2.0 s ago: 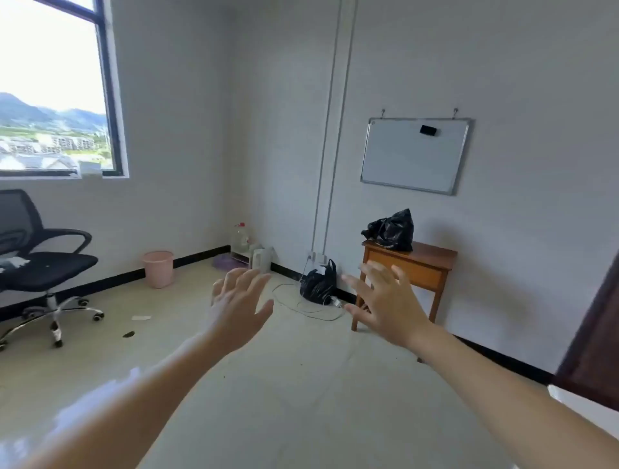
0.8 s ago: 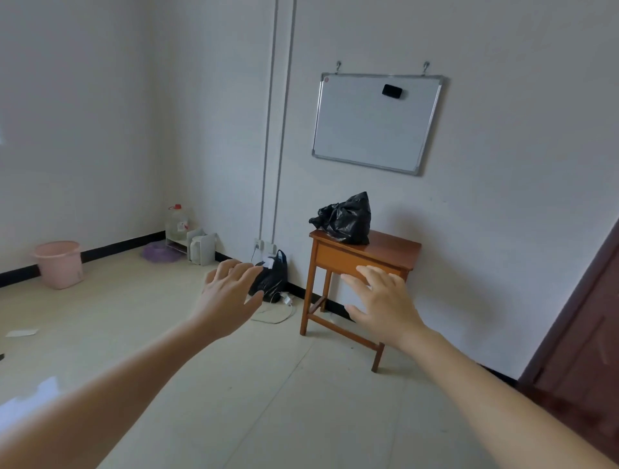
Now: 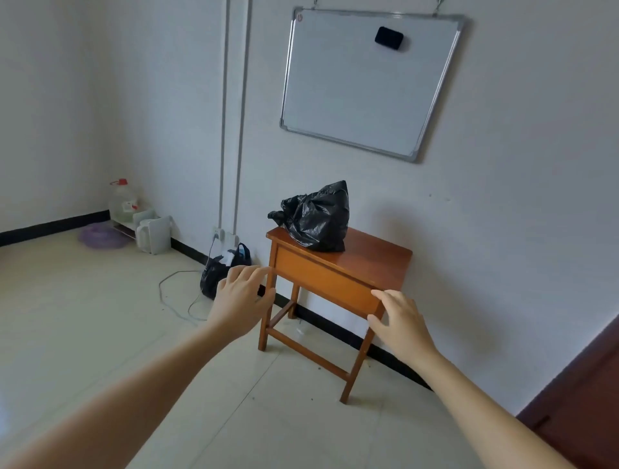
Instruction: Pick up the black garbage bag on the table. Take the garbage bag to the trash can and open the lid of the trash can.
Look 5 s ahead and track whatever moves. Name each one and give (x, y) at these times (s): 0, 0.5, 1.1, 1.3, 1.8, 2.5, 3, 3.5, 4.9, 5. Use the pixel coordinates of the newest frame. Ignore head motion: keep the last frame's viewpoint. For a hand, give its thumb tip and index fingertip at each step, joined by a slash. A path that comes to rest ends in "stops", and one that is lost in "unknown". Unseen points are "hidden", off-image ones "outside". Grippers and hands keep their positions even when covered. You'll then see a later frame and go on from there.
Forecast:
black garbage bag: (316, 219) (316, 219) (316, 219) (316, 219) (319, 215) (311, 237) (301, 221) (250, 225) (11, 269) outside
left hand: (273, 283)/(271, 262) (252, 229)/(247, 219) (295, 213)/(291, 208) (301, 213)/(296, 207) (312, 201)/(306, 192) (295, 234)/(293, 219) (288, 213)/(285, 210) (237, 224)/(232, 223) outside outside
right hand: (367, 310)/(370, 284) (311, 246)/(312, 232) (328, 234)/(330, 226) (325, 233)/(325, 223) (314, 229)/(316, 210) (328, 229)/(322, 217) (323, 209)/(319, 209) (268, 209)/(261, 206) (29, 234)/(23, 234) (3, 235)/outside

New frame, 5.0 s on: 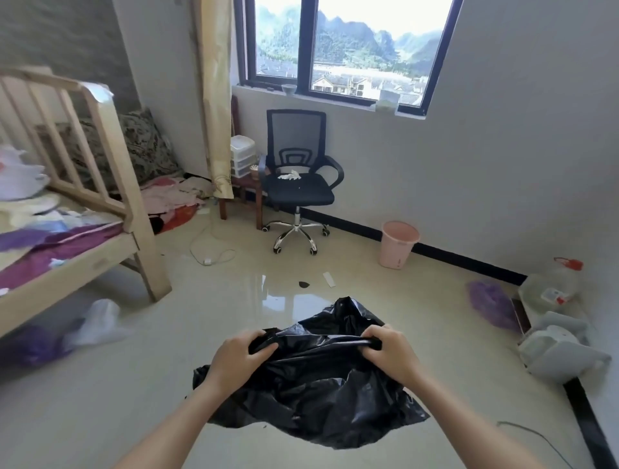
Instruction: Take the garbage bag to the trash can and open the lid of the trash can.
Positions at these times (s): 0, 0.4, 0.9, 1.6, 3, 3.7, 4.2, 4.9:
black garbage bag: (317, 377) (305, 281) (364, 241) (377, 207) (403, 236) (391, 272) (392, 272) (388, 269)
left hand: (276, 344)/(271, 338) (283, 249)/(280, 247) (348, 214)/(346, 210) (365, 187)/(363, 187) (395, 219)/(391, 220) (386, 259)/(383, 256) (388, 257)/(385, 252) (385, 241)/(383, 244)
right hand: (363, 346)/(358, 340) (344, 264)/(342, 262) (395, 228)/(393, 226) (400, 196)/(399, 199) (423, 225)/(421, 225) (407, 268)/(407, 267) (409, 265)/(409, 264) (402, 245)/(400, 242)

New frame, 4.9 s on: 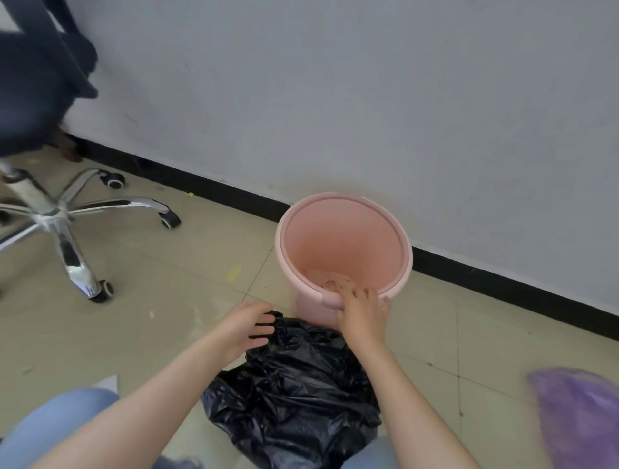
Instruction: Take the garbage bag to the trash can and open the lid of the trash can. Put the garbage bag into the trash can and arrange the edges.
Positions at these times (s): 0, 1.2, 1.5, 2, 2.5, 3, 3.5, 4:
black garbage bag: (298, 392) (298, 392) (298, 392) (298, 392) (298, 392) (298, 392) (289, 423) (293, 419)
pink trash can ring lid: (343, 248) (338, 252) (348, 228) (363, 166) (373, 145) stops
left hand: (273, 305)/(273, 306) (288, 280)/(286, 274) (282, 286)/(286, 280) (271, 287)/(272, 278) (275, 283)/(274, 275) (282, 274)/(283, 268) (293, 390)/(298, 353) (282, 433)/(306, 387)
right hand: (346, 309)/(341, 291) (332, 302)/(334, 294) (343, 264)/(341, 239) (385, 128)/(391, 114) (372, 180)/(377, 142) (368, 283)/(372, 257) (335, 379)/(334, 365) (338, 424)/(334, 396)

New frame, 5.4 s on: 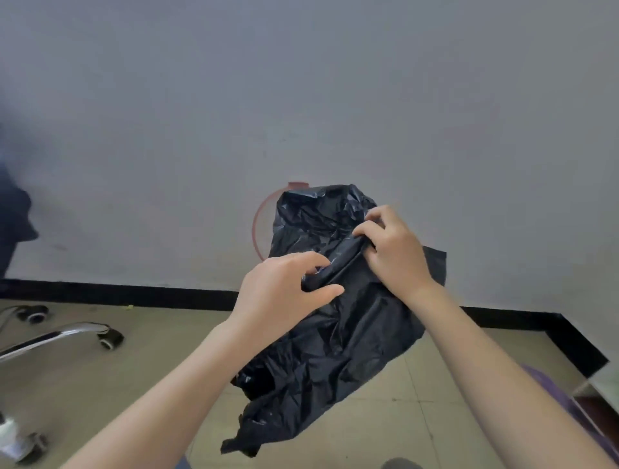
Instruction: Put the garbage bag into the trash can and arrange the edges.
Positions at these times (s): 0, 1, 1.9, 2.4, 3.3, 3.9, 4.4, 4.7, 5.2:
black garbage bag: (329, 314) (261, 358) (272, 338) (249, 320) (266, 364) (276, 360) (282, 342) (277, 345) (268, 340)
left hand: (342, 277)/(333, 252) (248, 319)/(245, 306) (222, 278)/(219, 283) (264, 312)/(262, 305) (275, 341)/(272, 335) (264, 348)/(266, 353) (299, 362)/(280, 313) (261, 357)/(257, 338) (237, 333)/(241, 344)
right hand: (370, 244)/(359, 236) (306, 348)/(296, 342) (353, 332)/(355, 330) (300, 319)/(309, 289) (295, 373)/(294, 343) (322, 339)/(323, 318) (304, 355)/(310, 362) (302, 336)/(312, 334) (319, 373)/(313, 347)

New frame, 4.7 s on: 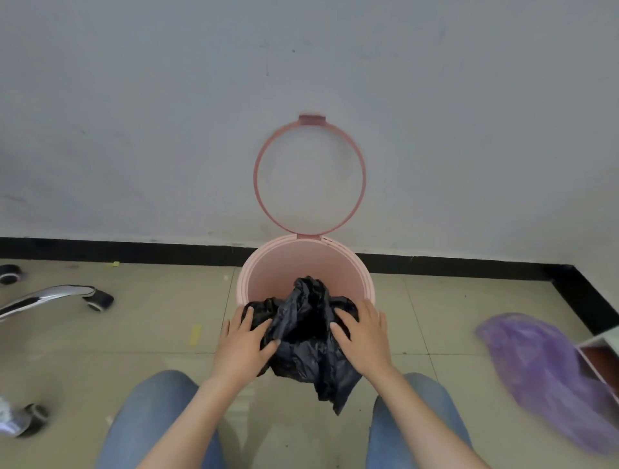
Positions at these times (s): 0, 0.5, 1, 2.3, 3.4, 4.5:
black garbage bag: (307, 337) (300, 331) (301, 291) (297, 290) (310, 297) (299, 312)
left hand: (278, 334)/(270, 310) (248, 310)/(255, 323) (252, 262)/(237, 259) (205, 272)/(208, 265) (291, 342)/(299, 338) (333, 352)/(337, 325)
right hand: (329, 315)/(333, 304) (344, 348)/(335, 318) (354, 271)/(359, 252) (386, 278)/(374, 277) (388, 354)/(374, 341) (355, 283)/(356, 265)

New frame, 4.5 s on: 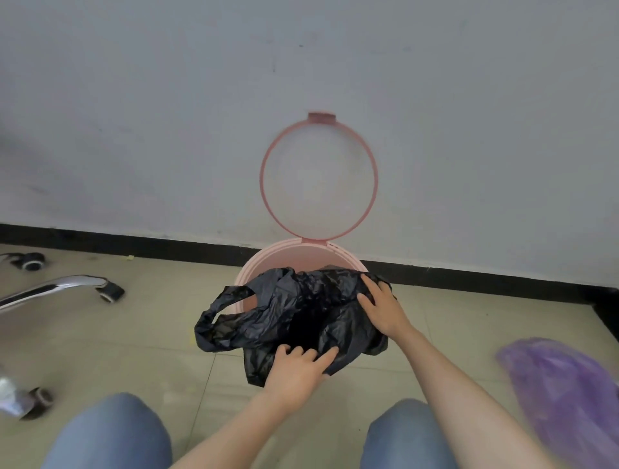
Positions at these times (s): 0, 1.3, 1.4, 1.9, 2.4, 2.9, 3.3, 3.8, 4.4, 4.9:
black garbage bag: (295, 319) (283, 318) (280, 313) (289, 307) (277, 312) (275, 304) (266, 304) (265, 308) (273, 323) (275, 317)
left hand: (326, 366)/(334, 337) (191, 302)/(194, 307) (173, 296)/(174, 303) (204, 267)/(181, 246) (224, 269)/(220, 277) (217, 263)/(217, 272) (250, 363)/(237, 343) (235, 354)/(235, 362) (264, 377)/(252, 374) (243, 383)/(253, 342)
right hand: (357, 293)/(361, 274) (353, 321)/(360, 290) (353, 319)/(360, 287) (351, 315)/(358, 284) (350, 313)/(352, 280) (348, 309)/(346, 277) (347, 308)/(344, 276) (345, 308)/(344, 276) (357, 308)/(371, 296) (333, 364)/(330, 375)

